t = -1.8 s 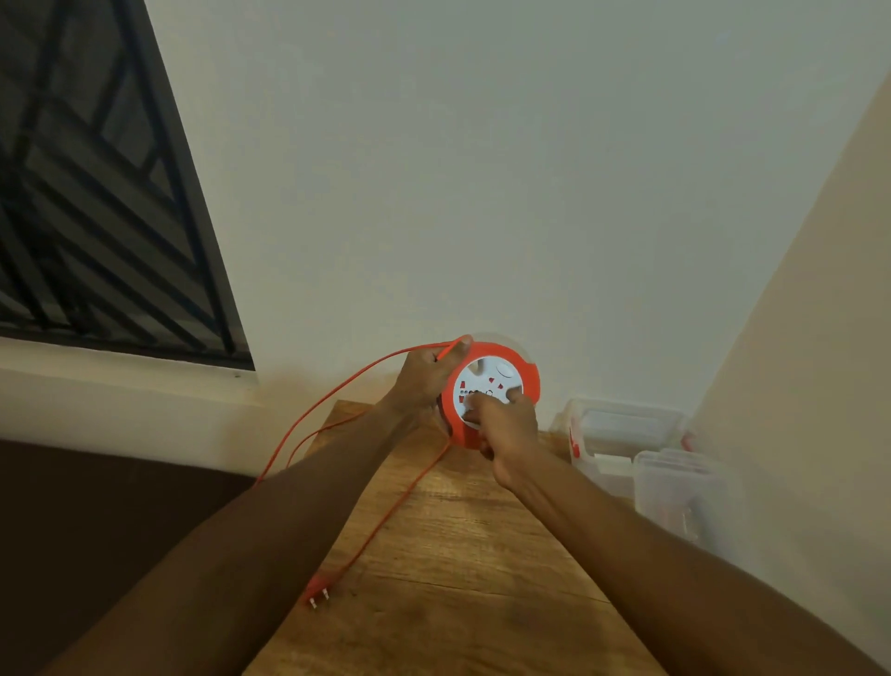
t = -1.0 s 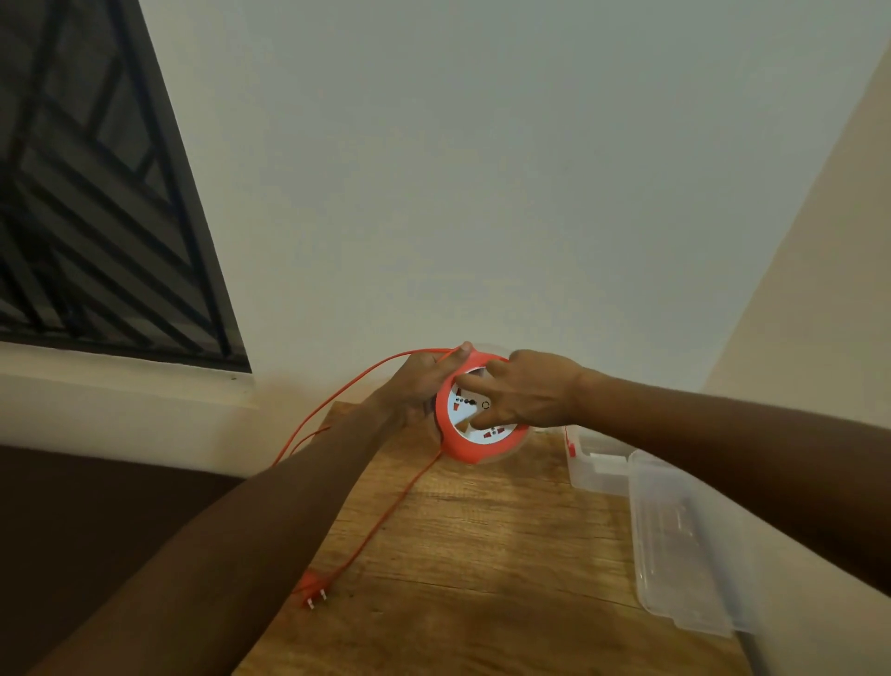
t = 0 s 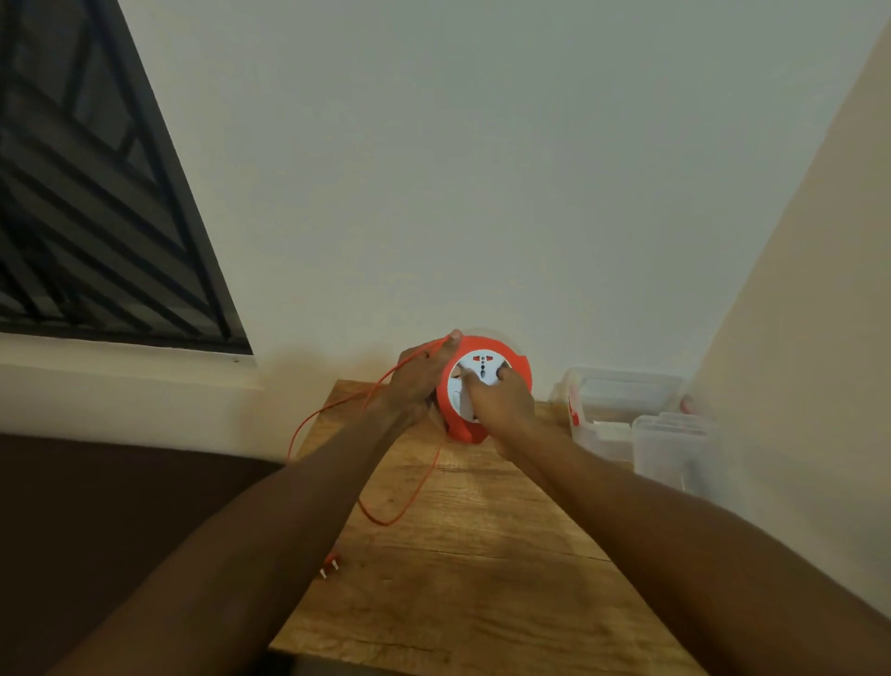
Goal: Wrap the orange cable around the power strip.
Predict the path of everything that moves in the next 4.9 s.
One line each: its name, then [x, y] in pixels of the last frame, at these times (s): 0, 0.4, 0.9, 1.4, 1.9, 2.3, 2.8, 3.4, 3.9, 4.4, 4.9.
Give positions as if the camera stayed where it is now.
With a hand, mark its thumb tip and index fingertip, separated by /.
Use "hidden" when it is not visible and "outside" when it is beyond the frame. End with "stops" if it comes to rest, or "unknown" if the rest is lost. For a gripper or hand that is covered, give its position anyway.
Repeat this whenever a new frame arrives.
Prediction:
orange and white round power strip with cable: [483, 386] [452, 362] [451, 361] [446, 330] [448, 330] [443, 323] [447, 332] [460, 344] [462, 336] [484, 335] [476, 345]
left hand: [457, 337]/[464, 350] [424, 312]/[438, 330] [432, 301]/[445, 322] [411, 277]/[430, 292] [408, 285]/[423, 295] [409, 270]/[420, 284] [417, 275]/[424, 287] [440, 279]/[447, 297] [431, 280]/[439, 293] [447, 285]/[460, 297] [446, 288]/[456, 304]
right hand: [466, 365]/[496, 362] [431, 394]/[453, 338] [462, 384]/[438, 357] [445, 361]/[416, 307] [406, 352]/[453, 299] [484, 350]/[434, 339] [488, 347]/[423, 334] [497, 354]/[450, 349] [458, 375]/[434, 321] [460, 345]/[501, 310] [514, 352]/[456, 344]

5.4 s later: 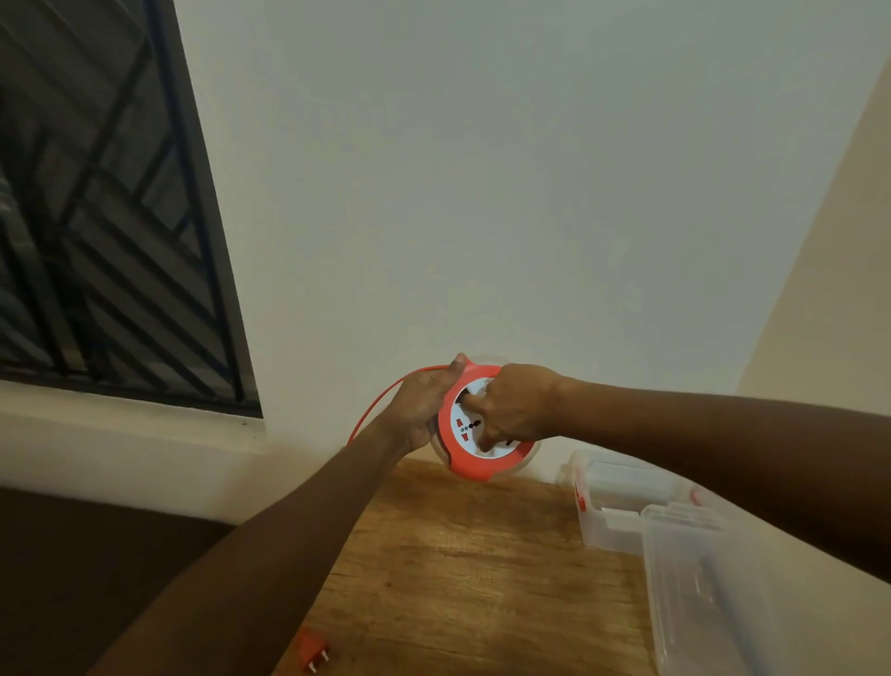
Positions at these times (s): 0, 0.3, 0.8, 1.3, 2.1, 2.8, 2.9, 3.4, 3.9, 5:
orange and white round power strip with cable: [487, 420] [484, 419] [489, 397] [489, 412] [496, 428] [487, 407] [490, 405] [486, 403] [492, 407] [476, 436]
left hand: [460, 360]/[471, 378] [461, 360]/[469, 374] [448, 350]/[461, 359] [461, 360]/[471, 374] [476, 368]/[487, 389] [456, 353]/[471, 370] [459, 350]/[472, 366] [452, 350]/[462, 363] [457, 360]/[463, 364] [461, 376]/[467, 393]
right hand: [521, 431]/[471, 433] [517, 435]/[457, 425] [462, 411]/[481, 360] [531, 436]/[493, 433] [522, 431]/[469, 424] [519, 417]/[466, 408] [522, 417]/[464, 404] [501, 424]/[455, 388] [470, 384]/[497, 376] [507, 448]/[467, 435]

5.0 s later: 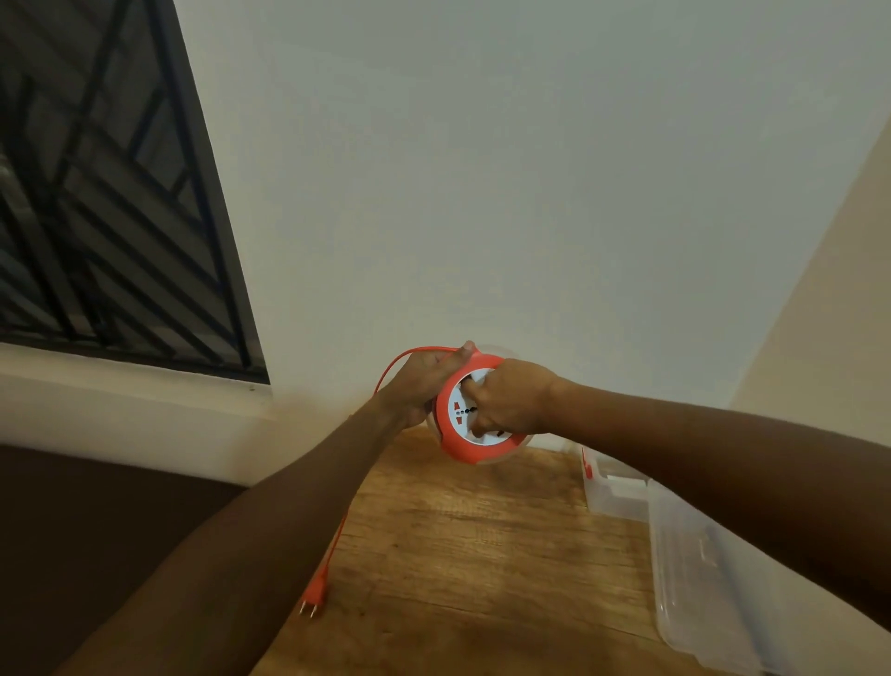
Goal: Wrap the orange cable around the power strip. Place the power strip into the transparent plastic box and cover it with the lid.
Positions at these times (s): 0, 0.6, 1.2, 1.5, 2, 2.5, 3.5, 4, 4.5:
orange and white round power strip with cable: [482, 407] [501, 375] [487, 383] [483, 383] [492, 397] [497, 366] [450, 397] [406, 466] [394, 481]
left hand: [467, 346]/[472, 363] [466, 327]/[477, 336] [454, 332]/[464, 343] [454, 330]/[464, 344] [473, 336]/[481, 354] [460, 317]/[471, 325] [415, 360]/[424, 376] [384, 475]/[382, 469] [375, 487]/[365, 488]
right hand: [513, 420]/[472, 406] [475, 380]/[499, 340] [493, 421]/[482, 380] [527, 400]/[492, 401] [522, 414]/[474, 414] [478, 377]/[482, 329] [476, 424]/[488, 418] [436, 486]/[447, 475] [424, 497]/[424, 494]

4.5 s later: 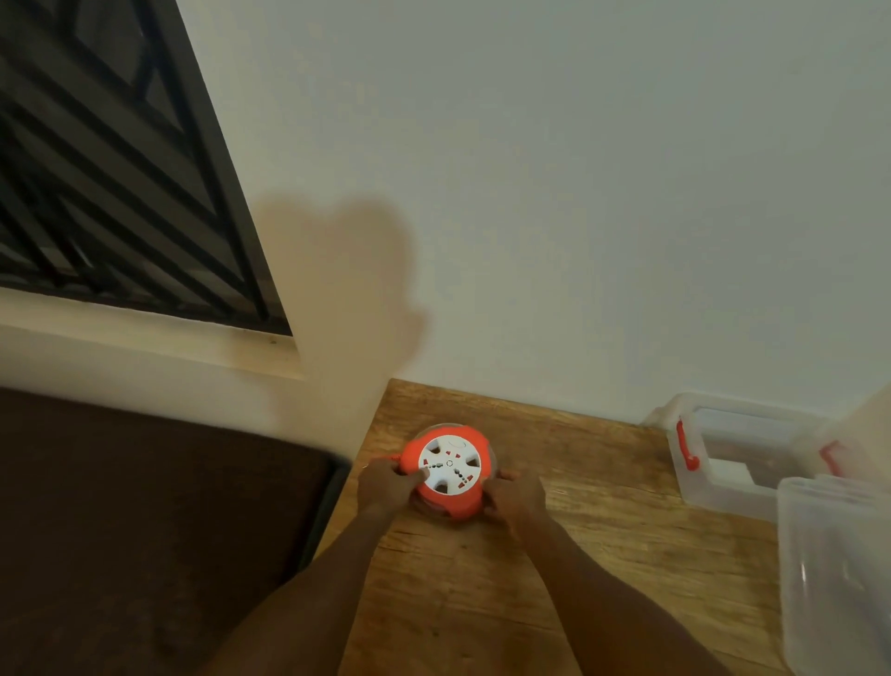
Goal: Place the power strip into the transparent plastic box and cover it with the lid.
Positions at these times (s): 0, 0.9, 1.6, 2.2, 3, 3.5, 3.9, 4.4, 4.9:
transparent plastic box: [752, 457] [752, 457] [768, 458] [739, 458] [633, 486] [613, 501] stops
transparent plastic lid: [840, 581] [840, 581] [845, 593] [857, 594] [612, 626] [592, 658] [601, 663] [605, 644] [603, 642]
left hand: [428, 473]/[415, 471] [685, 459]/[659, 456] [722, 472]/[691, 461] [682, 470]/[664, 453] [553, 489]/[554, 475] [546, 503]/[526, 486] [554, 506]/[517, 468] [556, 504]/[530, 481] [553, 498]/[524, 477]
right hand: [487, 487]/[486, 483] [750, 518]/[749, 509] [842, 551]/outside [766, 550]/[786, 521] outside outside outside outside outside

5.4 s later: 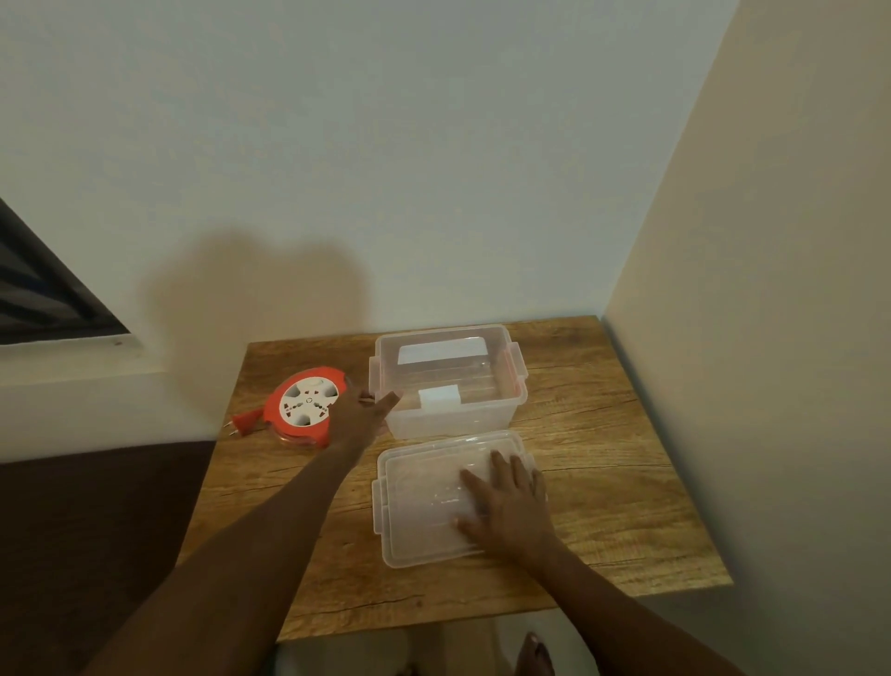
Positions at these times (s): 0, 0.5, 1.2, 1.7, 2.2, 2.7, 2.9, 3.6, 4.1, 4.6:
orange and white round power strip with cable: [309, 403] [309, 403] [310, 403] [316, 406] [297, 385] [403, 327] [454, 336] [456, 380] stops
left hand: [397, 393]/[378, 393] [389, 389]/[376, 395] [243, 378]/[257, 401] [285, 410]/[266, 413] [253, 387]/[251, 387] [357, 314]/[358, 311] [414, 322]/[416, 317] [430, 360]/[428, 345] [438, 377]/[422, 346] [430, 384]/[408, 352]
right hand: [454, 515]/[465, 464] [449, 516]/[465, 464] [298, 430]/[323, 379] [315, 414]/[349, 376] [316, 386]/[327, 369] [428, 332]/[449, 319] [479, 346]/[483, 340] [478, 374]/[484, 365] [473, 381]/[478, 376] [474, 367]/[483, 363]

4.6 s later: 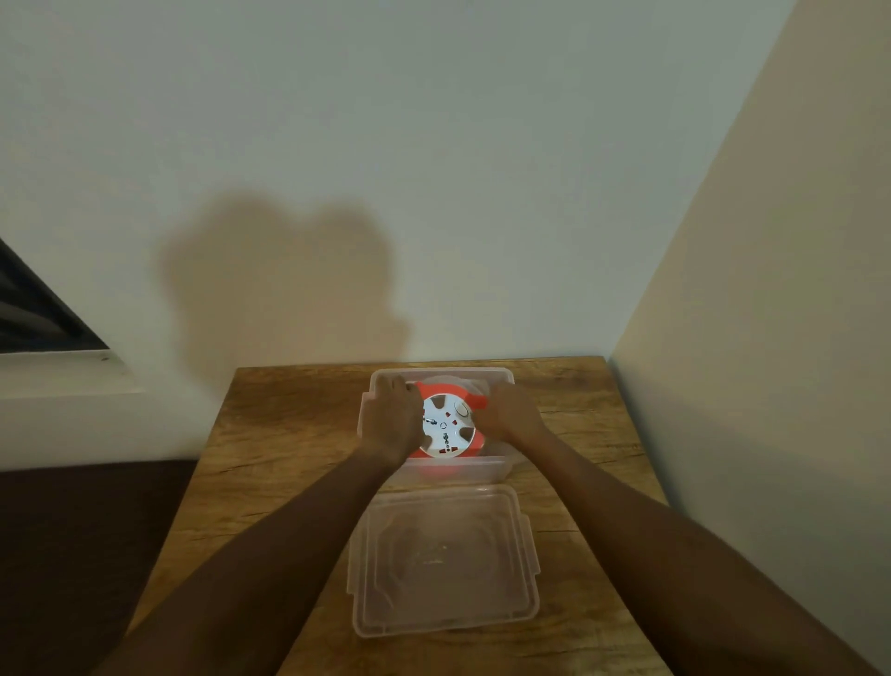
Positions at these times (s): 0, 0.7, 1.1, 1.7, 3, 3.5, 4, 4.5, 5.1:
transparent plastic lid: [443, 559] [446, 557] [442, 530] [445, 415] stops
left hand: [423, 429]/[402, 392] [364, 529]/[358, 538] [345, 504]/[357, 508] [335, 389]/[351, 395] [361, 400]/[365, 387] [364, 404]/[370, 391] [362, 408]/[377, 426] [375, 405]/[385, 411] [431, 413]/[411, 384]
right hand: [471, 416]/[480, 411] [537, 526]/[538, 536] [541, 516]/[536, 513] [542, 391]/[540, 399] [530, 407]/[524, 407] [533, 413]/[527, 406] [534, 407]/[530, 403] [527, 414]/[520, 416] [450, 391]/[477, 353]

